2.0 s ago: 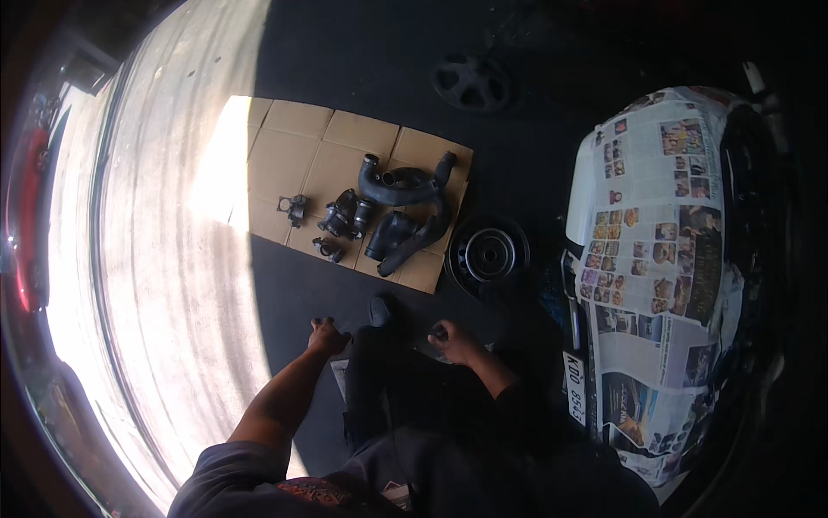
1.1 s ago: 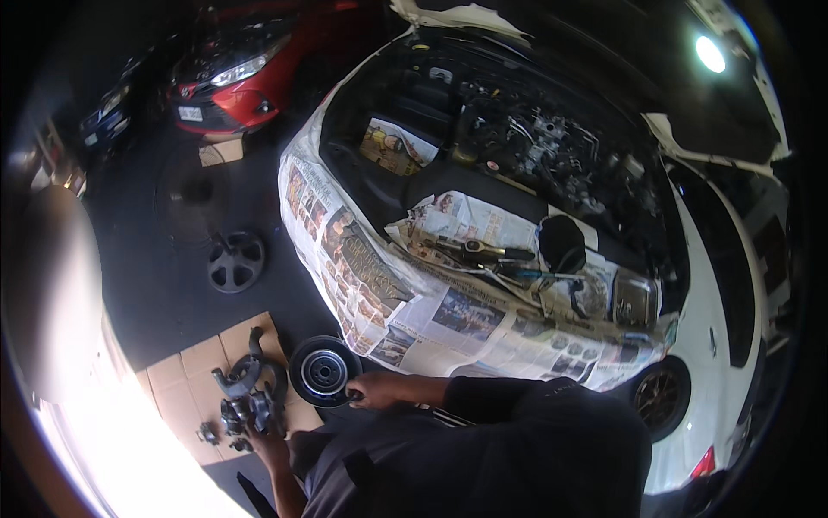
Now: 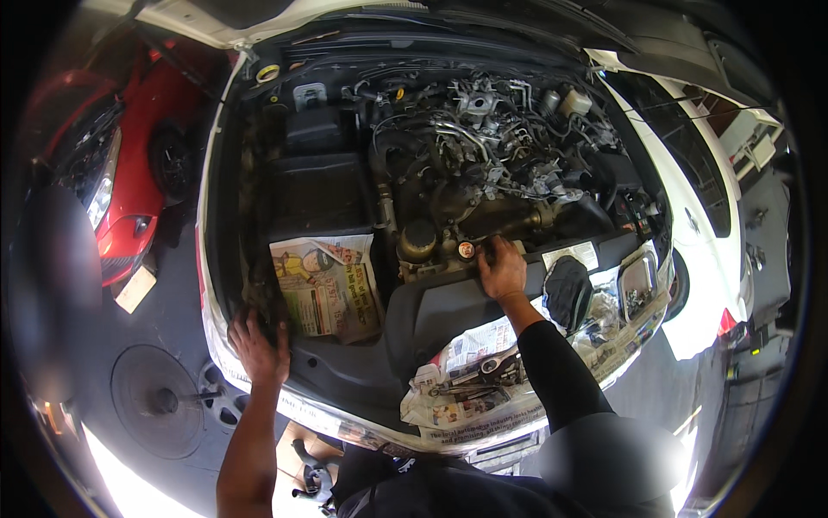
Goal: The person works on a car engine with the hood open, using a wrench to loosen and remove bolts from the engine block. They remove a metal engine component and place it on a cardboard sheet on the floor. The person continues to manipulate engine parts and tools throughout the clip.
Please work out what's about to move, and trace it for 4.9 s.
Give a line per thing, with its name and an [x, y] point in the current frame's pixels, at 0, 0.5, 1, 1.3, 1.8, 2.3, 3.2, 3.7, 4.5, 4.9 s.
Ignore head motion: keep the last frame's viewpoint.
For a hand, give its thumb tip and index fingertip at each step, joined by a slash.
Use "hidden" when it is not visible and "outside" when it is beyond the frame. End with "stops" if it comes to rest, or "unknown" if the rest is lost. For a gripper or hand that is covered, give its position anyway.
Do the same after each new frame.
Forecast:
left hand: [279, 326]/[252, 307] [278, 333]/[257, 313] [277, 332]/[257, 314] [277, 333]/[258, 316] [278, 335]/[260, 317] [279, 334]/[263, 317] [283, 342]/[271, 324] stops

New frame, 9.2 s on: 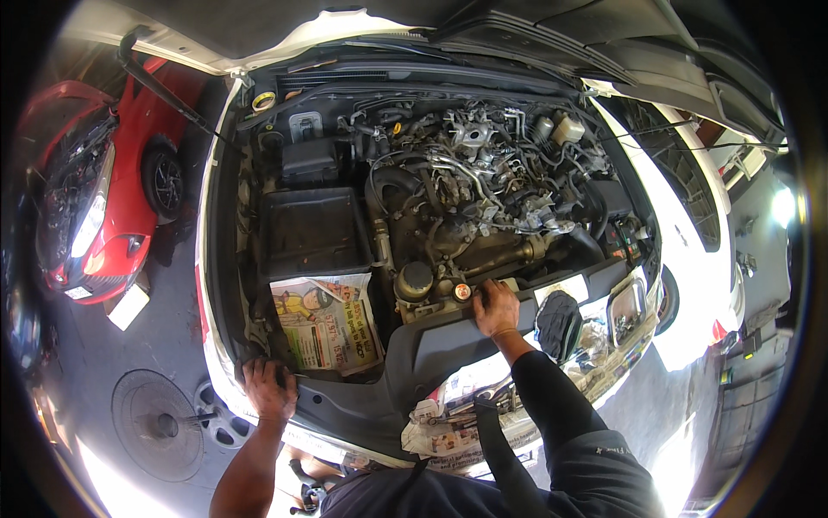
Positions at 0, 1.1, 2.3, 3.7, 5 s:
left hand: [285, 373]/[280, 367] [282, 371]/[277, 367] [283, 372]/[278, 367] [286, 370]/[278, 364] [286, 358]/[272, 347]
right hand: [478, 294]/[484, 289] [476, 295]/[483, 289] [475, 295]/[482, 286] [478, 292]/[486, 286] [513, 396]/[516, 390]

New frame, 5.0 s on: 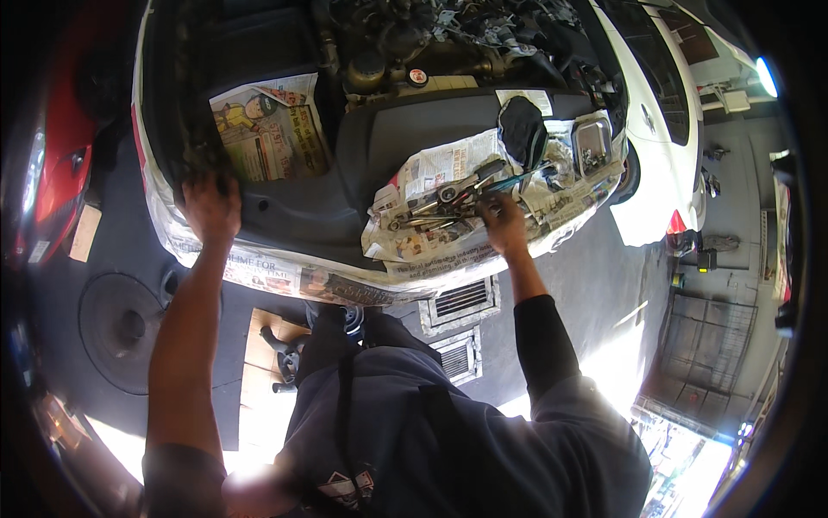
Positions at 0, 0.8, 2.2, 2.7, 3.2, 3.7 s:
black hand tool: hidden hidden hidden hidden [535, 148] [464, 153]
right hand: [479, 203]/[482, 198] [464, 230]/[466, 221] [475, 182]/[486, 190] [502, 164]/[503, 173] [525, 157]/[521, 160] [466, 136]/[465, 143]

